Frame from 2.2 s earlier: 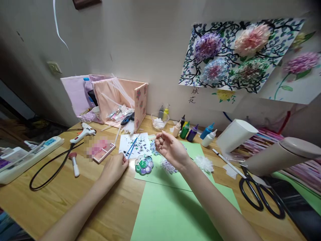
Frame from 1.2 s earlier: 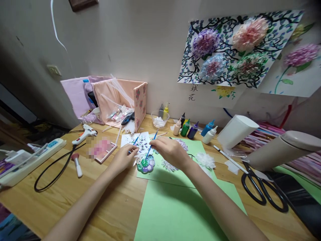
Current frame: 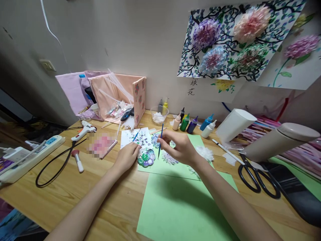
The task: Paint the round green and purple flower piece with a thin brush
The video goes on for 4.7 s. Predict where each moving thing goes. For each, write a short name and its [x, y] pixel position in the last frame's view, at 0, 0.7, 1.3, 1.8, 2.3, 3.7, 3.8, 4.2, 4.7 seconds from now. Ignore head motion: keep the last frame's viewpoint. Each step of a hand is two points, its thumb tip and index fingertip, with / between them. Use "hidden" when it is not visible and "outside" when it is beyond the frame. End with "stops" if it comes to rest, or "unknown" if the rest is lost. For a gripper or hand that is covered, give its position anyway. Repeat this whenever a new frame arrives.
thin blue paintbrush: [160, 141] [157, 144] [156, 145] [156, 144] [155, 146] [165, 166] stops
right hand: [159, 142]/[161, 147] [156, 144]/[158, 149] [156, 146]/[158, 150] [155, 146]/[157, 151] [155, 146]/[155, 150] [167, 170]/[160, 167] stops

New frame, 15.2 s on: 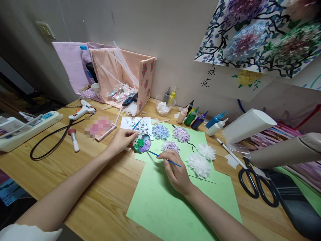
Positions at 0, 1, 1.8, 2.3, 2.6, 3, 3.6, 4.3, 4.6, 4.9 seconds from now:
thin blue paintbrush: [165, 159] [166, 156] [167, 158] [167, 158] [169, 157] [172, 159] [166, 158] [164, 158] [165, 157] [166, 156]
right hand: [166, 161]/[159, 159] [168, 158]/[160, 158] [168, 159]/[160, 160] [168, 159]/[161, 159] [169, 159]/[161, 158] [172, 161]/[166, 159] [167, 161]/[160, 158] stops

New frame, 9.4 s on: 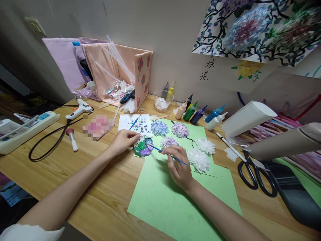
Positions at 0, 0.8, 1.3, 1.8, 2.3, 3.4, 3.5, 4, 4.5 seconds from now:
thin blue paintbrush: [168, 155] [190, 145] [185, 145] [188, 144] [194, 143] [178, 158] [176, 159] [187, 158] [187, 148]
round green and purple flower-shaped palette: [143, 147] [153, 159] [152, 159] [152, 159] [152, 158] [152, 158] [152, 158] [152, 158] [150, 152]
left hand: [141, 137]/[141, 139] [152, 147]/[151, 150] [152, 147]/[151, 150] [152, 147]/[151, 151] [151, 147]/[151, 150] [152, 146]/[152, 149] [152, 146]/[152, 149] [152, 146]/[151, 148] [149, 140]/[148, 143]
right hand: [169, 158]/[162, 155] [191, 146]/[184, 147] [188, 146]/[181, 147] [189, 146]/[182, 145] [192, 144]/[185, 144] [178, 161]/[171, 160] [178, 160]/[171, 160] [185, 157]/[177, 157] [187, 150]/[180, 148]

